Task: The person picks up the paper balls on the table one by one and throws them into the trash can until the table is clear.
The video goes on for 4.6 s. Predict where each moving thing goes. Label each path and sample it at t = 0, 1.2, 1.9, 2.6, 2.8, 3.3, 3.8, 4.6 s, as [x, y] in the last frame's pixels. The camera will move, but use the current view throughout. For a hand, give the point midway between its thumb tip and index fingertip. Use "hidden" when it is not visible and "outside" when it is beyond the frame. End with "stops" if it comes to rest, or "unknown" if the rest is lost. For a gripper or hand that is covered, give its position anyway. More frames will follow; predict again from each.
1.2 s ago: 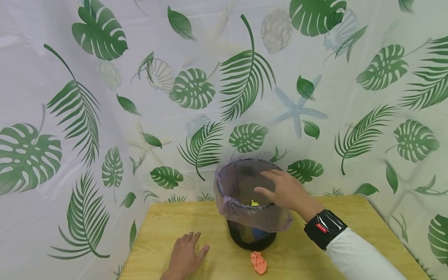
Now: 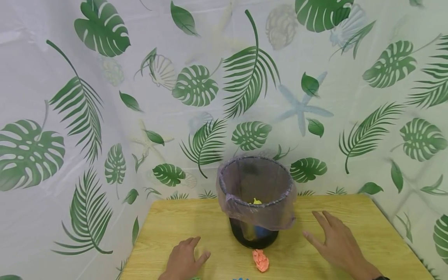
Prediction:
light green paper ball: [198, 278] [196, 277] [204, 241] [216, 193] [226, 185] [246, 180] [254, 185] hidden
left hand: [215, 238] [210, 272] [216, 233] [227, 189] [234, 181] [252, 175] [261, 179] [250, 184]
right hand: [308, 214] [307, 224] [308, 226] stops

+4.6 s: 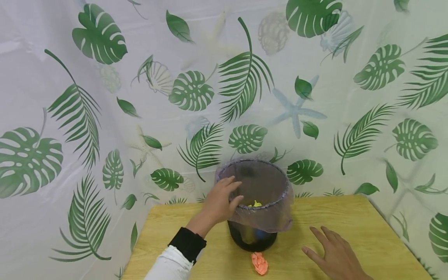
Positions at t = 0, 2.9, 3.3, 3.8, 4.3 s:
light green paper ball: hidden hidden [209, 237] [224, 197] [239, 183]
left hand: [247, 186] [222, 274] [224, 233] [237, 194] [250, 180]

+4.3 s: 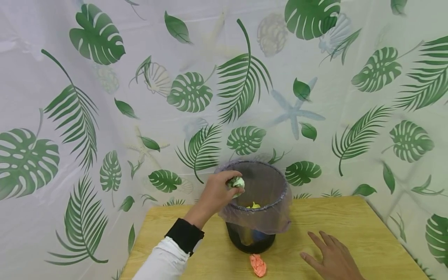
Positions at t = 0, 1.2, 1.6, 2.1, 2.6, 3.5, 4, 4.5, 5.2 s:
left hand: [248, 181] [261, 185] [255, 191] [242, 208] [239, 231] [254, 270] unknown

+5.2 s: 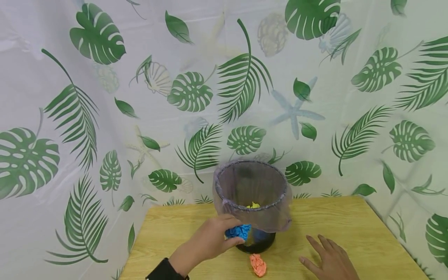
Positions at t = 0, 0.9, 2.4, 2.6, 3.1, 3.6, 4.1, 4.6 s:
blue paper ball: [239, 232] [247, 186] hidden hidden hidden hidden hidden hidden
left hand: [249, 226] [255, 184] [247, 185] [240, 188] [222, 207] [217, 231] [216, 236] unknown
right hand: [303, 238] [304, 238] [301, 239] [300, 238] [296, 240] [290, 241] [272, 247] [258, 251]

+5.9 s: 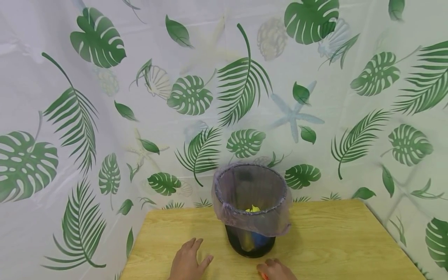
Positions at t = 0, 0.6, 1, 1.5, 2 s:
orange paper ball: [263, 275] [282, 247] [296, 231] [295, 200] [270, 186]
right hand: [260, 266] [283, 241] [294, 224] [291, 193] [270, 181]

